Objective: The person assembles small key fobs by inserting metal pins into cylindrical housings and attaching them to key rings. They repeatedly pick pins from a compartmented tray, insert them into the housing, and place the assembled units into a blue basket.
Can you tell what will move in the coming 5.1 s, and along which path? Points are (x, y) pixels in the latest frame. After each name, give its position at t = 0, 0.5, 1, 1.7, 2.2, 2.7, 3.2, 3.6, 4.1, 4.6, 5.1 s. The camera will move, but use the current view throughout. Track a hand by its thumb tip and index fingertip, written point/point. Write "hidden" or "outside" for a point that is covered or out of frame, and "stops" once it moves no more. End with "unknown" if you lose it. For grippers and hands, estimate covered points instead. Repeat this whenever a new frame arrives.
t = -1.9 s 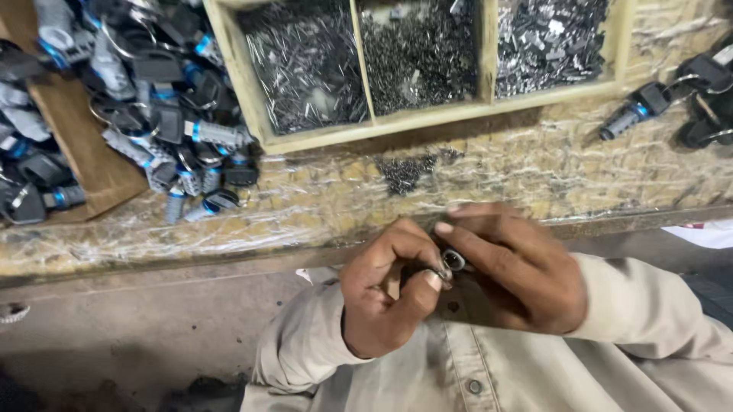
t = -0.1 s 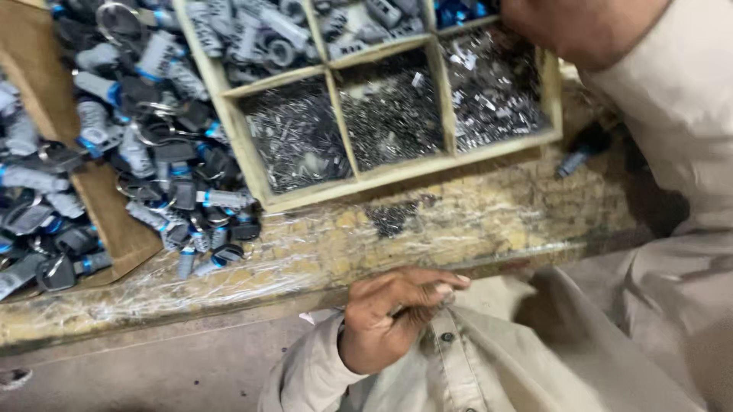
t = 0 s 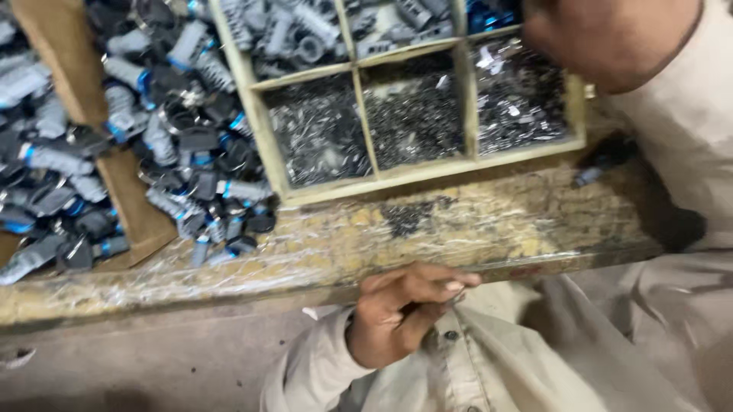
grey cylindrical lock housing: (454, 293) (444, 289) (445, 300) (487, 338) (448, 292) (441, 292) (313, 206) (180, 116) stops
blue lock cap: hidden (478, 283) (456, 301) (501, 339) (464, 289) (450, 294) (328, 207) (207, 122) stops
black keys on ring with grey and blue lock: (613, 154) (613, 154) (613, 154) (613, 154) (597, 216) (499, 252) (334, 246) (249, 86) stops
small metal lock plate: hidden hidden hidden hidden hidden hidden hidden hidden hidden (466, 335) (454, 317)
left hand: (452, 298)/(452, 296) (441, 290)/(432, 280) (438, 288)/(435, 279) (483, 344)/(480, 321) (459, 294)/(451, 276) (434, 293)/(433, 277) (462, 302)/(443, 254) (462, 297)/(430, 248) (463, 288)/(439, 256) (447, 324)/(454, 314) (452, 316)/(438, 305)
right hand: (542, 7)/(551, 13) (493, 279)/(466, 255) (492, 302)/(487, 277) (571, 239)/(556, 206) (616, 240)/(600, 217) (490, 310)/(498, 274) (387, 320)/(315, 269) (537, 122)/(518, 102) (561, 115)/(551, 94) (486, 346)/(481, 303) (514, 223)/(522, 215)

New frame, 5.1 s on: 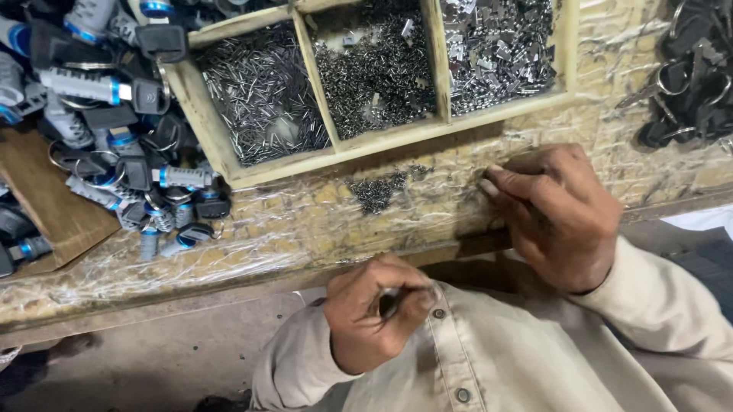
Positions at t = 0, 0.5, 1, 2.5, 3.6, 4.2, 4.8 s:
small metal lock plate: (433, 293) (421, 275) (438, 278) (402, 247) (419, 269) (429, 270) (396, 256)
left hand: (431, 291)/(416, 281) (418, 272)/(417, 266) (430, 282)/(429, 278) (396, 251)/(390, 242) (409, 272)/(409, 262) (424, 275)/(419, 263) (381, 258)/(391, 250)
right hand: (496, 190)/(504, 181) (476, 183)/(488, 190) (469, 279)/(464, 268) (366, 131)/(321, 97) (441, 259)/(442, 254) (447, 287)/(456, 259) (434, 242)/(423, 189)

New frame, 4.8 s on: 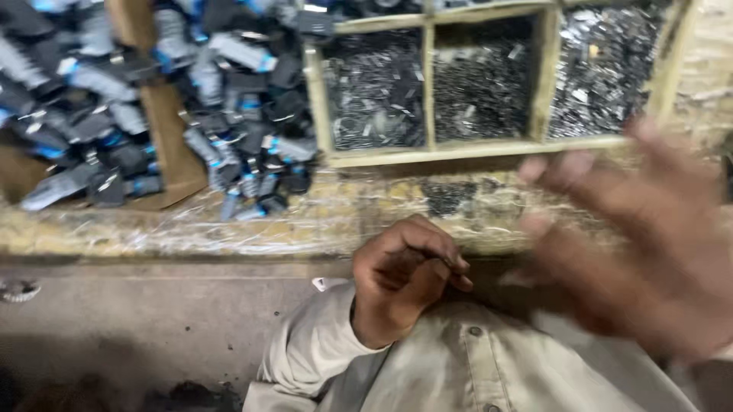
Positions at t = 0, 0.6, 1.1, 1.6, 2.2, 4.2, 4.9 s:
small metal lock plate: (449, 264) (459, 251) (442, 267) (467, 299) (478, 317) hidden hidden
grey cylindrical lock housing: hidden hidden (417, 101) (493, 285) (489, 318) (490, 272) (474, 275)
left hand: (436, 263)/(444, 258) (448, 258)/(453, 250) (435, 267)/(437, 262) (459, 298)/(467, 295) (466, 328)/(461, 319) (485, 277)/(485, 268) (457, 275)/(466, 260)
right hand: (500, 255)/(508, 202) outside (462, 125)/(454, 101) (508, 295)/(501, 262) (487, 328)/(498, 294) (718, 1)/outside (496, 280)/(512, 259)

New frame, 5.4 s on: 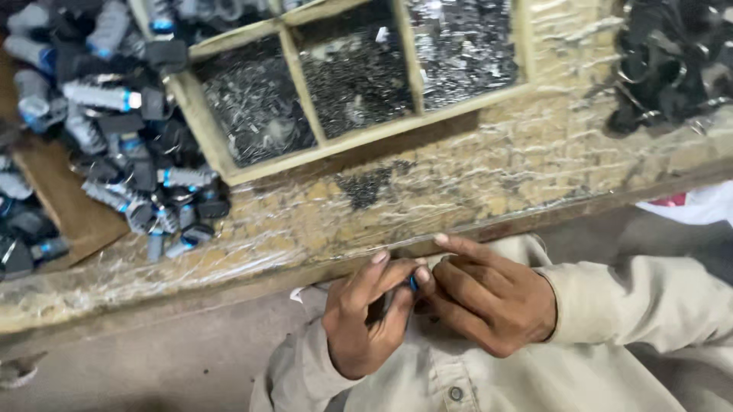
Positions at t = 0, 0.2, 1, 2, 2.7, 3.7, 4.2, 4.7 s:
grey cylindrical lock housing: (402, 284) (433, 295) (424, 274) (393, 265) hidden (553, 70) stops
blue lock cap: (413, 282) (447, 296) (436, 274) (407, 263) hidden (572, 67) stops
black keys on ring: hidden hidden hidden (451, 261) hidden (586, 64) stops
small metal lock plate: hidden hidden hidden hidden hidden (448, 286) (438, 301) (408, 292)
left hand: (417, 285)/(387, 250) (450, 309)/(445, 278) (437, 285)/(435, 257) (401, 268)/(395, 244) (435, 268)/(406, 220) (450, 298)/(441, 284) (422, 299)/(422, 296) (403, 286)/(409, 281)
right hand: (436, 295)/(432, 276) (454, 309)/(467, 302) (695, 12)/outside (474, 263)/(454, 236) (537, 132)/(498, 70) (474, 283)/(468, 279) (455, 232)/(444, 189) (528, 168)/(530, 158)

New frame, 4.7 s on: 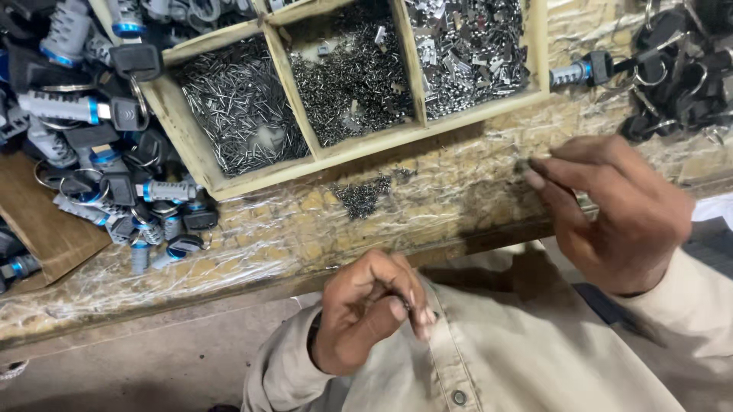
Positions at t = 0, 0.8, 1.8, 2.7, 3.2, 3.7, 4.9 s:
small metal lock plate: (407, 303) (428, 297) (426, 274) (413, 251) (406, 241) (405, 239) (414, 271)
left hand: (402, 297)/(408, 291) (416, 293)/(412, 287) (424, 278)/(420, 267) (404, 261)/(401, 249) (401, 246)/(395, 239) (400, 245)/(396, 238) (407, 275)/(409, 267)
right hand: (533, 173)/(536, 164) (459, 281)/(465, 263) (445, 300)/(433, 267) (377, 125)/(325, 106) (346, 123)/(305, 106) (336, 118)/(306, 105) (424, 271)/(443, 267)

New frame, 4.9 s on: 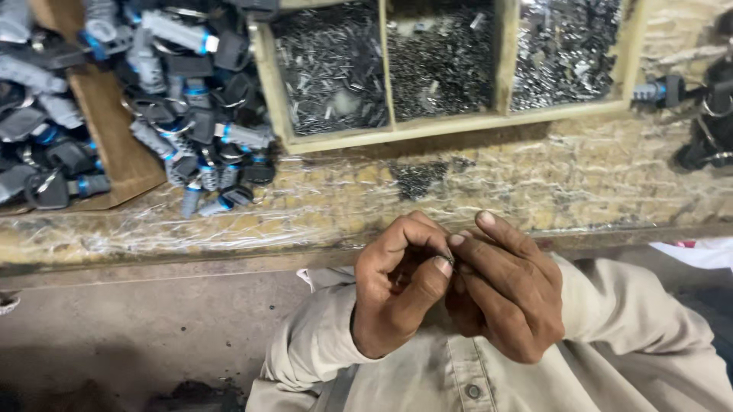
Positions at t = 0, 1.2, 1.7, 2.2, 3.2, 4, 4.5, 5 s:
small metal lock plate: (449, 261) (449, 254) (439, 239) (441, 236) (452, 281) (457, 305) hidden hidden
grey cylindrical lock housing: hidden hidden hidden hidden (468, 274) (470, 309) (476, 263) (445, 264)
left hand: (442, 263)/(444, 257) (436, 257)/(440, 246) (432, 238)/(432, 227) (433, 238)/(432, 229) (437, 283)/(435, 272) (444, 316)/(439, 306) (455, 288)/(455, 268) (435, 265)/(431, 257)
right hand: (458, 262)/(479, 261) (421, 305)/(463, 228) unknown

